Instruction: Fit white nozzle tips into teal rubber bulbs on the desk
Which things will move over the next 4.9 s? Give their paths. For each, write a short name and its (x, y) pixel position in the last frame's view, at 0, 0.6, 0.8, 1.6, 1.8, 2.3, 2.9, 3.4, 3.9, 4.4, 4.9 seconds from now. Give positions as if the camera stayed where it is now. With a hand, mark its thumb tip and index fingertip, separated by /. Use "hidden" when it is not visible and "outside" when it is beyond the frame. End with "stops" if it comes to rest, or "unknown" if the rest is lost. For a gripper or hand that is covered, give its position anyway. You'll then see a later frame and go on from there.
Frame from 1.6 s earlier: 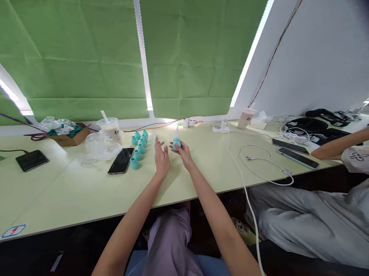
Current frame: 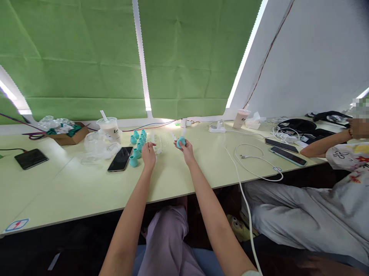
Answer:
teal rubber bulb with white nozzle: (181, 142) (208, 140) stops
left hand: (150, 143)/(155, 146) (147, 143)/(153, 146) (148, 143)/(153, 145) (146, 143)/(152, 146) (147, 142)/(153, 145) (148, 142)/(153, 145) (160, 144)/(161, 142) (159, 144)/(159, 138) (155, 141)/(157, 140) (154, 148)/(152, 147) (153, 154)/(152, 153)
right hand: (179, 141)/(179, 140) (204, 142)/(207, 140) (204, 142)/(207, 139) (162, 152)/(163, 151) (161, 152)/(163, 151) (165, 155)/(166, 155) (161, 147)/(161, 142) (170, 144)/(168, 142) (171, 145)/(168, 145) (175, 144)/(172, 145) (177, 144)/(173, 144)

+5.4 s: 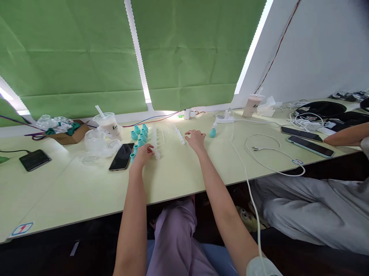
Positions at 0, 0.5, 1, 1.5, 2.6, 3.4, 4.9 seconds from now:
white nozzle base: (157, 156) (157, 156) (157, 156) (157, 156) (166, 145) (170, 147) (172, 147)
left hand: (154, 154)/(153, 150) (160, 144)/(159, 135) (161, 138)/(159, 137) (154, 137)/(150, 137) (168, 145)/(165, 144) (171, 147)/(170, 147) (170, 146)/(171, 148)
right hand: (186, 136)/(185, 136) (177, 133)/(176, 134) (171, 135)/(169, 134) (164, 143)/(164, 144) (169, 143)/(168, 142) (173, 147)/(172, 146) (173, 148)/(173, 146)

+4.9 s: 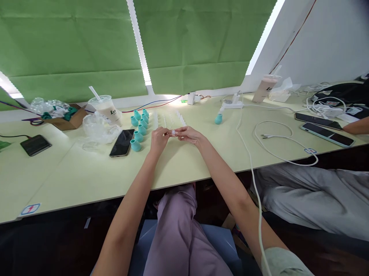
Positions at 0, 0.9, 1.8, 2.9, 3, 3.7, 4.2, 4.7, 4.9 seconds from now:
white nozzle base: (173, 133) (171, 128) (155, 123) (161, 128) (162, 128) (155, 131) (158, 139) (168, 129) (169, 128)
left hand: (171, 132)/(172, 134) (169, 129)/(170, 127) (155, 120)/(153, 121) (166, 130)/(164, 124) (165, 129)/(163, 123) (156, 131)/(155, 128) (162, 142)/(161, 138) (171, 131)/(167, 126) (171, 130)/(167, 126)
right hand: (175, 134)/(174, 132) (173, 128)/(172, 125) (171, 136)/(170, 132) (176, 132)/(164, 128) (172, 133)/(164, 127) (181, 136)/(178, 138) (179, 129)/(176, 127) (170, 125)/(170, 126) (171, 124)/(170, 125)

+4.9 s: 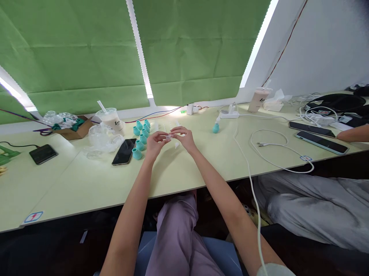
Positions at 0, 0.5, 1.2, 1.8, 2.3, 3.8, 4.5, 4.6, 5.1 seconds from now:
white nozzle base: (168, 137) (168, 137) (167, 135) (167, 134) (167, 135) (168, 136) (168, 133) (167, 134) (159, 136)
left hand: (171, 139)/(167, 135) (170, 139)/(167, 135) (169, 138)/(167, 133) (167, 134)/(167, 134) (168, 136)/(165, 135) (169, 135)/(167, 135) (170, 136)/(167, 131) (169, 136)/(166, 130) (159, 132)/(160, 125)
right hand: (170, 134)/(169, 134) (169, 136)/(168, 134) (170, 134)/(167, 131) (170, 136)/(165, 133) (168, 136)/(166, 136) (170, 135)/(168, 133) (171, 133)/(168, 130) (170, 132)/(166, 130) (180, 146)/(173, 148)

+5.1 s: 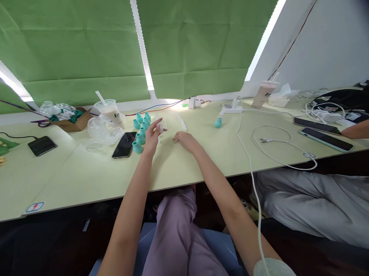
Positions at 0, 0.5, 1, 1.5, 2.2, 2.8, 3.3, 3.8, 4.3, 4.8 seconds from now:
teal rubber bulb: (137, 148) (137, 148) (137, 148) (137, 148) (137, 148) (137, 148) (138, 143) (167, 130) (168, 134) (170, 135)
white nozzle base: (160, 129) (169, 131) (172, 133) (176, 136) (176, 136) (179, 129) (181, 125) (181, 126) (177, 130) (175, 134)
translucent white nozzle tip: (176, 133) (174, 126) (175, 132) (179, 136) (178, 135) hidden hidden hidden hidden hidden
left hand: (161, 125)/(161, 118) (172, 132)/(171, 130) (174, 134)/(173, 133) (177, 137)/(178, 136) (176, 137)/(177, 138) (171, 137)/(166, 126) (141, 146)/(137, 142) (173, 130)/(171, 128) (172, 135)/(170, 132) (174, 138)/(170, 136)
right hand: (181, 140)/(174, 142) (175, 126)/(177, 127) (174, 132)/(177, 132) (177, 136)/(183, 136) (176, 136)/(176, 135) (177, 130)/(177, 129) (181, 124)/(179, 124) (181, 124)/(179, 124) (175, 131)/(175, 129) (175, 134)/(174, 133)

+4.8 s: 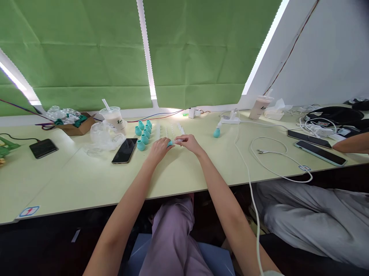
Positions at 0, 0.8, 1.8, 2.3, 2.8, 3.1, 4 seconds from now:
teal rubber bulb: (170, 143) (173, 146) (171, 142) (177, 138) (176, 143) (174, 143) (222, 136)
white nozzle base: (175, 142) (177, 144) (170, 135) (177, 130) (175, 135) (172, 136) (224, 130)
translucent white nozzle tip: hidden hidden (169, 129) (177, 124) (175, 130) (172, 131) (225, 126)
left hand: (174, 146)/(170, 144) (177, 148)/(170, 147) (166, 134)/(171, 129) (135, 130)/(145, 129) (137, 131)/(148, 133) (139, 131)/(149, 133) (144, 132)/(152, 135)
right hand: (175, 142)/(174, 141) (177, 145)/(175, 145) (169, 144)/(165, 141) (176, 140)/(175, 136) (174, 144)/(174, 140) (172, 145)/(173, 141) (220, 137)/(224, 135)

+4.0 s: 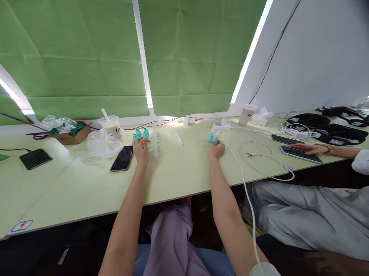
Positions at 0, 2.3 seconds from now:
teal rubber bulb: (216, 141) (199, 144)
white nozzle base: (217, 136) (201, 138)
translucent white nozzle tip: (218, 132) (202, 135)
left hand: (144, 139)/(151, 142) (152, 141)/(152, 142)
right hand: (213, 142)/(217, 141) (188, 211)/(177, 210)

